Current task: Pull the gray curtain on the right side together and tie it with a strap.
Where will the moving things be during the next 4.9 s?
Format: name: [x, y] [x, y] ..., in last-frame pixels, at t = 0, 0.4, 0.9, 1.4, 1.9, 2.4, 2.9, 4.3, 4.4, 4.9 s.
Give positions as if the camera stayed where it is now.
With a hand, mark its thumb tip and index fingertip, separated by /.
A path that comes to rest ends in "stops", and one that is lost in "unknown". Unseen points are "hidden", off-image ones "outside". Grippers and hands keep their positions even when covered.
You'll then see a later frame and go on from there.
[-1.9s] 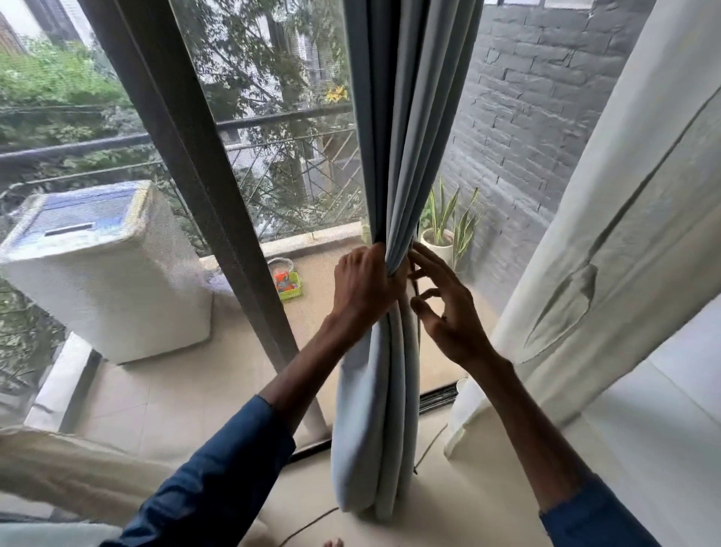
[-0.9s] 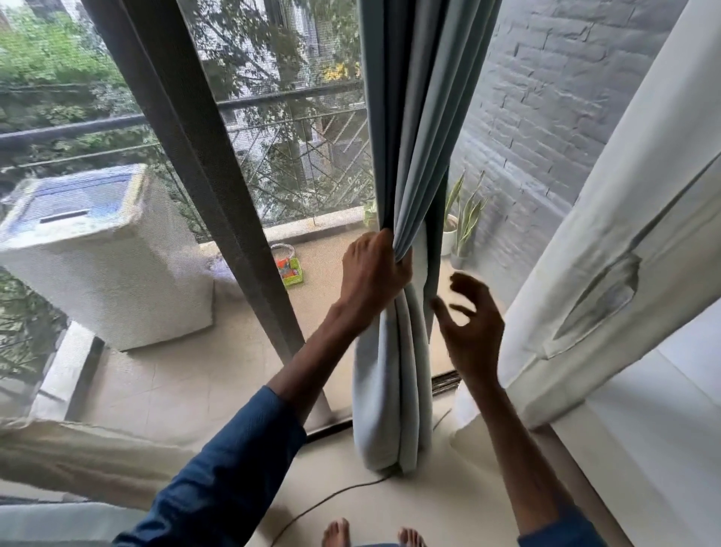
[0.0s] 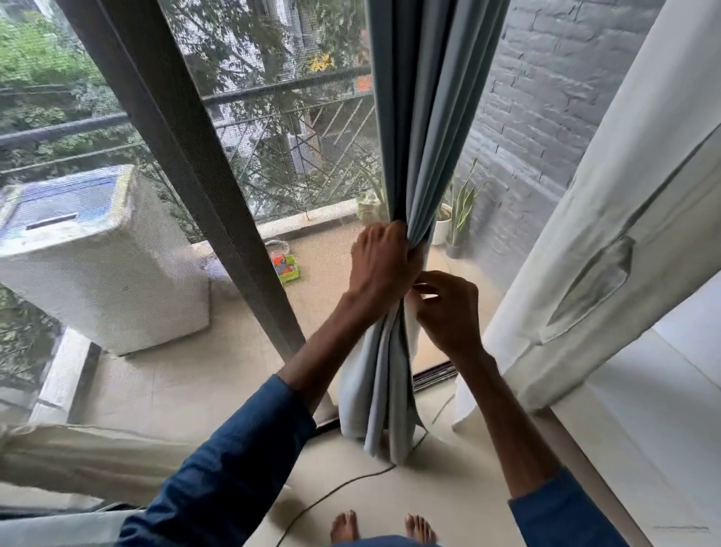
gray curtain: [410, 203] [402, 201] [409, 195] [411, 198] [390, 194] [391, 196] [389, 207] [394, 195] stops
gray fabric strap: hidden hidden hidden hidden hidden hidden [411, 388] [435, 350] [445, 352] [458, 282]
left hand: [417, 236]/[400, 240] [409, 238]/[392, 233] [406, 231]/[392, 224] [409, 234]/[396, 228] [388, 225]/[372, 227] [395, 223]/[376, 225] [394, 227]/[371, 225] [397, 222]/[378, 225] [398, 223]/[378, 226] [396, 224]/[380, 234]
right hand: [415, 289]/[405, 284] [423, 283]/[417, 275] [428, 306]/[418, 294] [398, 299]/[402, 280] [398, 304]/[390, 284] [389, 314]/[376, 308] [367, 328]/[381, 332] [407, 323]/[413, 319] [410, 317]/[415, 327] [473, 276]/[470, 277]

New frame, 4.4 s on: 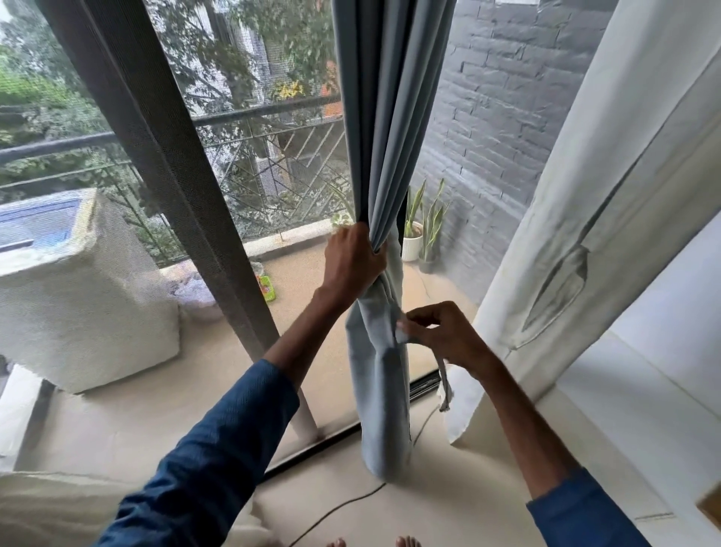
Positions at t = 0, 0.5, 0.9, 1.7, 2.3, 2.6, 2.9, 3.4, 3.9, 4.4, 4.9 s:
gray fabric strap: [434, 355] [442, 290] [430, 280] [377, 299] [338, 333] [339, 330] [346, 329] [380, 298] [380, 297] [382, 296] [399, 293]
left hand: [383, 236]/[364, 240] [382, 238]/[367, 248] [389, 265]/[355, 245] [386, 260]/[373, 266] [386, 245]/[371, 255] [371, 240]/[359, 256] [379, 246]/[367, 263] [374, 240]/[360, 257] [378, 270]/[379, 272] [384, 265]/[380, 274] [385, 257]/[376, 274]
right hand: [399, 325]/[404, 334] [455, 284]/[452, 284] [443, 268]/[439, 267] [384, 275]/[369, 282] [341, 304]/[354, 314] [350, 293]/[343, 306] [355, 310]/[352, 307] [358, 296]/[366, 295] [410, 294]/[410, 283] [413, 271]/[404, 268] [429, 256]/[433, 235]

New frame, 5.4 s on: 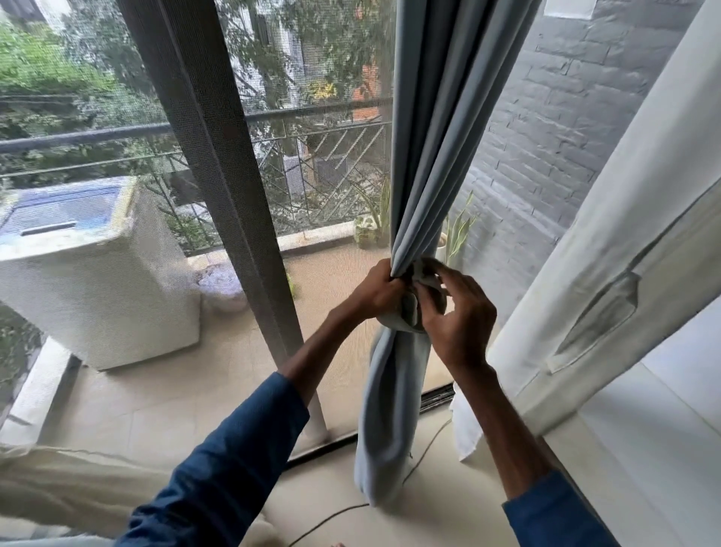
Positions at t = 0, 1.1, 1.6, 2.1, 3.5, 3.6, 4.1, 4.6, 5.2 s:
gray curtain: [420, 226] [428, 235] [428, 219] [419, 215] [420, 225] [419, 227] [420, 228] [417, 206] [439, 189]
gray fabric strap: [406, 318] [417, 335] [408, 320] [404, 311] [410, 306] [410, 307] [412, 307] [417, 304] [419, 282]
left hand: [407, 279]/[411, 282] [417, 304]/[426, 306] [410, 291]/[420, 288] [404, 280]/[414, 280] [406, 277]/[408, 284] [406, 277]/[409, 282] [407, 283]/[400, 286] [403, 264]/[402, 271] [438, 291]/[400, 272]
right hand: [424, 279]/[431, 259] [446, 299]/[433, 297] [426, 291]/[417, 287] [418, 284]/[410, 279] [414, 322]/[411, 311] [416, 319]/[411, 308] [417, 339]/[411, 329] [438, 321]/[429, 315] [445, 291]/[437, 287]

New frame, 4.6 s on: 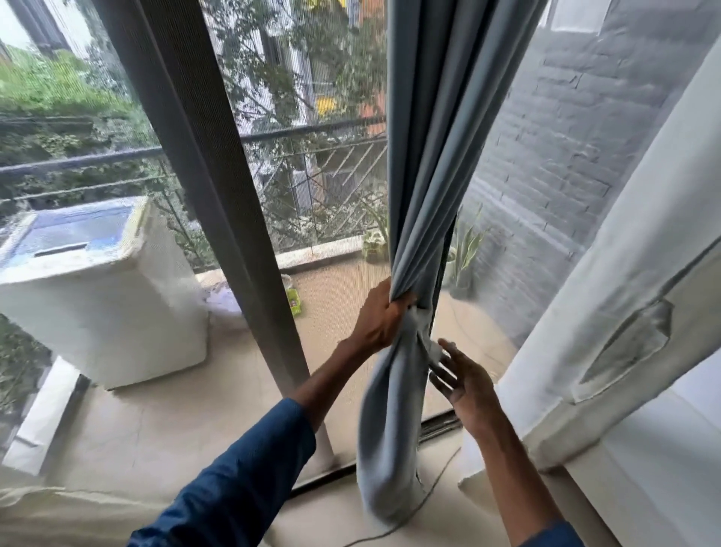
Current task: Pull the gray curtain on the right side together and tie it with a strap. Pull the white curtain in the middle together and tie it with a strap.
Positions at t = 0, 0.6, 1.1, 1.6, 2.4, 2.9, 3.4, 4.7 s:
gray curtain: [422, 237] [464, 212] [515, 206] hidden hidden hidden hidden hidden
gray fabric strap: [425, 333] [427, 312] [437, 307] hidden hidden hidden hidden hidden
left hand: [409, 294]/[408, 302] [447, 322]/[406, 300] [485, 298]/[465, 339] outside unknown
right hand: [448, 352]/[438, 345] [455, 325]/[446, 315] [483, 300]/[476, 280] outside unknown

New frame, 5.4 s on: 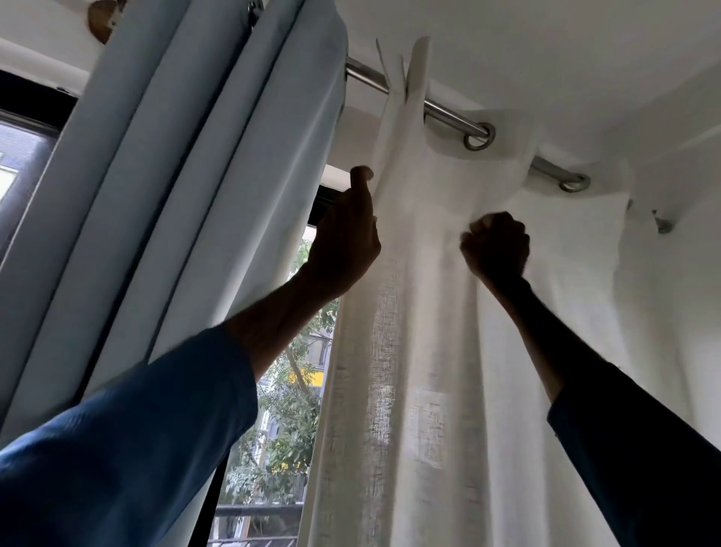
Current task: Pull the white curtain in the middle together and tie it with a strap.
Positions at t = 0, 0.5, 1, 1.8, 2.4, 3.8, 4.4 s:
sheer white curtain: [462, 333] [470, 347] [488, 354] [489, 345] [443, 336] [458, 359] [452, 355]
left hand: [370, 217]/[371, 176] [377, 244]/[393, 242] [417, 253]/[412, 260] [419, 240]/[403, 254] [394, 243]/[382, 253] [438, 242]/[416, 262] [428, 256]/[416, 253]
right hand: [468, 238]/[472, 237] [411, 242]/[413, 236] [421, 254]/[425, 256] [511, 267]/[585, 277] [404, 233]/[402, 230] [432, 284]/[423, 283] [448, 284]/[446, 274]

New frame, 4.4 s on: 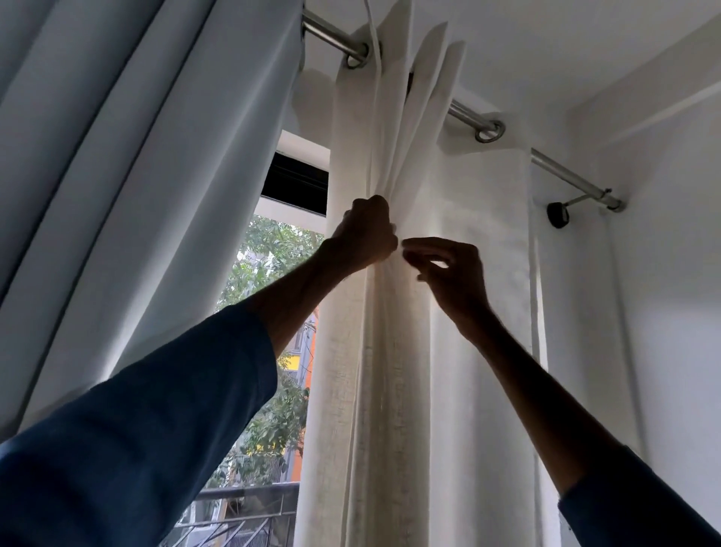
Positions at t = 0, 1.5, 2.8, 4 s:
sheer white curtain: [411, 327] [352, 315] [382, 522] outside
left hand: [388, 228]/[377, 224] [344, 225]/[327, 227] [381, 345]/[377, 352] outside
right hand: [408, 256]/[407, 246] [380, 210]/[378, 224] [396, 377]/[375, 376] outside

